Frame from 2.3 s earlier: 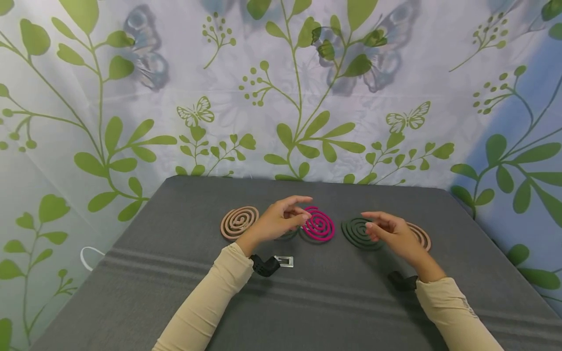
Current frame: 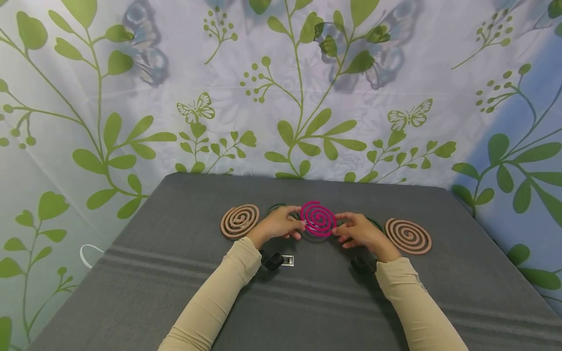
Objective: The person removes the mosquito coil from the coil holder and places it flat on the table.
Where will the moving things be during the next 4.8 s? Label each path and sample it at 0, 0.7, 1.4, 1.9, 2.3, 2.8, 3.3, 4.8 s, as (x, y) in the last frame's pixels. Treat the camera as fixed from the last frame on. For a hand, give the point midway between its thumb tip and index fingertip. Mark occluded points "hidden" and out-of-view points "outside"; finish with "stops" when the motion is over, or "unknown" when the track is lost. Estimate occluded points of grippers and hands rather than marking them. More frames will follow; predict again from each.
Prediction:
pink mosquito coil: (318, 219) (318, 211) (321, 219) (322, 233) (323, 242) (322, 250) (320, 258) (319, 265)
left hand: (308, 217) (309, 210) (312, 217) (312, 231) (312, 242) (312, 249) (309, 259) (301, 254)
right hand: (338, 225) (339, 218) (341, 222) (340, 234) (342, 243) (342, 249) (338, 257) (339, 254)

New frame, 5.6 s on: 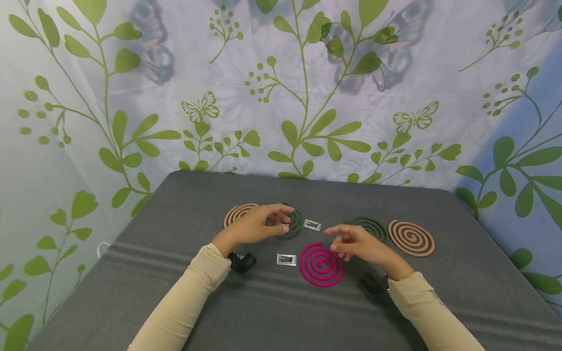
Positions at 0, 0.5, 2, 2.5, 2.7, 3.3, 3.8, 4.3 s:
dark green mosquito coil: (285, 220) (285, 220) (285, 220) (285, 220) (285, 219) (287, 213) (289, 209) (296, 209)
left hand: (295, 222) (290, 207) (277, 217) (277, 219) (278, 218) (278, 212) (281, 207) (287, 207)
right hand: (332, 242) (328, 231) (309, 221) (306, 221) (305, 220) (305, 216) (309, 214) (316, 213)

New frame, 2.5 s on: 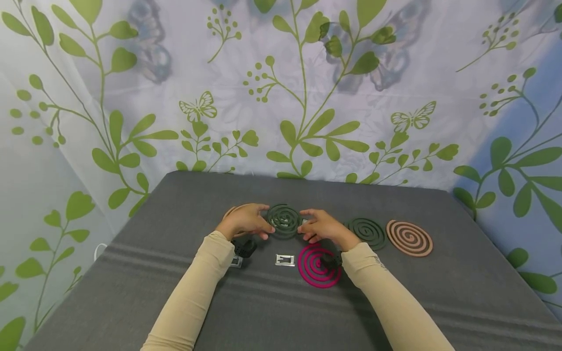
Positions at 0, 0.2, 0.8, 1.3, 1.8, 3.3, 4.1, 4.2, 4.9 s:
dark green mosquito coil: (284, 219) (284, 218) (285, 213) (288, 208) (295, 209) (334, 231) (353, 246) (355, 248) (364, 258)
left hand: (276, 219) (276, 218) (277, 212) (279, 207) (285, 206) (325, 227) (343, 244) (345, 245) (352, 252)
right hand: (304, 221) (303, 220) (303, 216) (307, 213) (314, 213) (353, 235) (374, 248) (376, 250) (384, 257)

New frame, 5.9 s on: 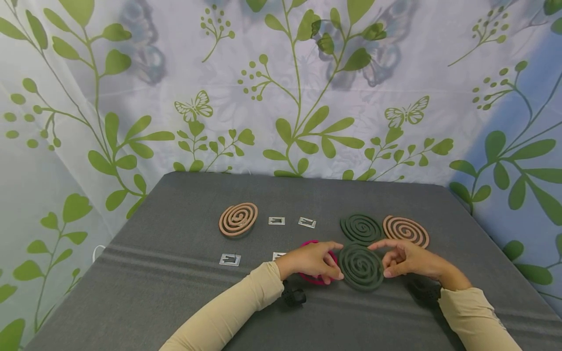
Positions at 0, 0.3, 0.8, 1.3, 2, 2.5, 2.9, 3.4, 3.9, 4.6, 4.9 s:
left hand: (348, 264) (347, 266) (346, 267) (347, 267) (338, 255) (322, 240) (307, 229) (292, 220) (273, 206) (251, 203) (241, 201)
right hand: (381, 262) (382, 263) (383, 263) (384, 262) (377, 252) (369, 243) (357, 240) (343, 239) (326, 231) (309, 221) (302, 220)

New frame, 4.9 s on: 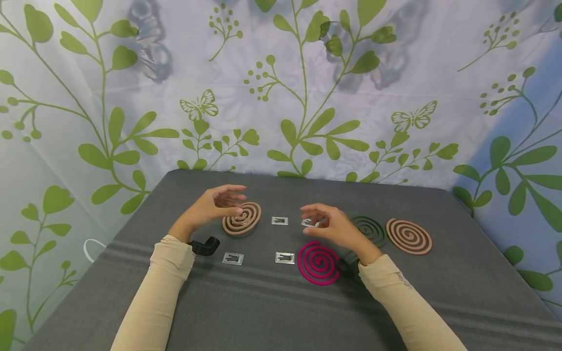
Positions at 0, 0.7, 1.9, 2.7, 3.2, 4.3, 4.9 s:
left hand: (246, 201) (230, 204) (227, 218) (227, 220) (228, 220) (227, 216) (229, 212)
right hand: (306, 222) (292, 218) (271, 210) (261, 213) stops

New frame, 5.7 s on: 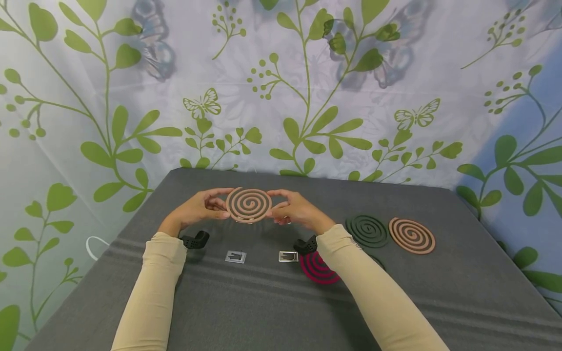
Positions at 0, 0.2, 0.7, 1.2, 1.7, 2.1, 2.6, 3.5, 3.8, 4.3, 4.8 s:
tan mosquito coil: (249, 205) (251, 204) (257, 204) (269, 206) (288, 209) (302, 212) (318, 218) (347, 230) (358, 234) (374, 245) (389, 252)
left hand: (234, 203) (236, 203) (241, 201) (253, 202) (272, 205) (286, 210) (302, 217) (333, 229) (343, 232) (360, 242) (374, 248)
right hand: (271, 204) (274, 203) (281, 204) (294, 204) (313, 208) (326, 210) (342, 215) (373, 227) (382, 230) (398, 240) (413, 247)

